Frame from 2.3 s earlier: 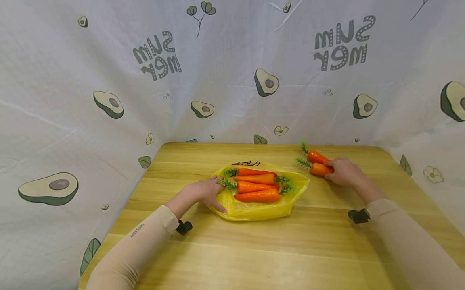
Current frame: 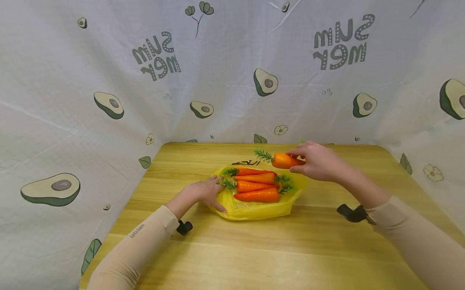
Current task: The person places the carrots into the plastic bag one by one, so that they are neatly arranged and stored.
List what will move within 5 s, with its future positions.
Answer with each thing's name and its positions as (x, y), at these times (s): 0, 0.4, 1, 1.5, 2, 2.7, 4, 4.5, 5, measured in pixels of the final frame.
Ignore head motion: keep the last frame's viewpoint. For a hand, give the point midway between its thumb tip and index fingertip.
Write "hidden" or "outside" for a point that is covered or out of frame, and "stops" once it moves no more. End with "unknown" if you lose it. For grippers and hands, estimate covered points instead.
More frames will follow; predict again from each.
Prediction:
light orange carrot with green leaves: (289, 163) (277, 167) (255, 178) (250, 191) (253, 199) stops
right hand: (297, 164) (285, 170) (264, 180) (257, 191) (260, 201) (259, 203) (262, 203) (270, 187) (294, 165)

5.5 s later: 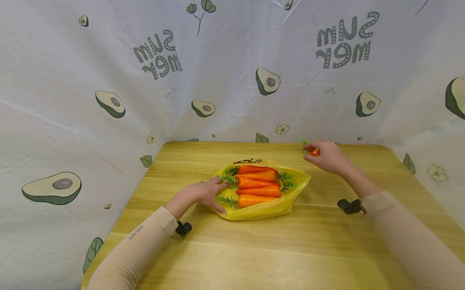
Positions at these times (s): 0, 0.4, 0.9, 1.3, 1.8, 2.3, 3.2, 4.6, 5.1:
red-orange carrot with green leaves: (317, 153) (318, 153) (316, 155) (318, 155) (318, 157) (315, 158) (318, 156) (303, 141) (293, 146)
right hand: (313, 154) (319, 149) (324, 150) (328, 154) (329, 157) (325, 160) (327, 157) (310, 135) (298, 135)

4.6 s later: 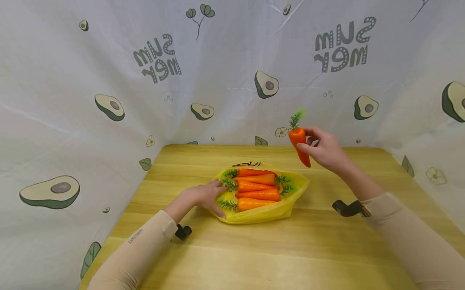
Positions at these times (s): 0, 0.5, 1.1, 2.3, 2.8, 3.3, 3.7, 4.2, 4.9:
red-orange carrot with green leaves: (300, 145) (287, 150) (265, 172) (257, 196) (262, 199) (265, 204) (261, 210) (259, 215) (259, 214)
right hand: (308, 138) (296, 138) (278, 165) (270, 184) (277, 181) (281, 195) (283, 210) (284, 216) (284, 216)

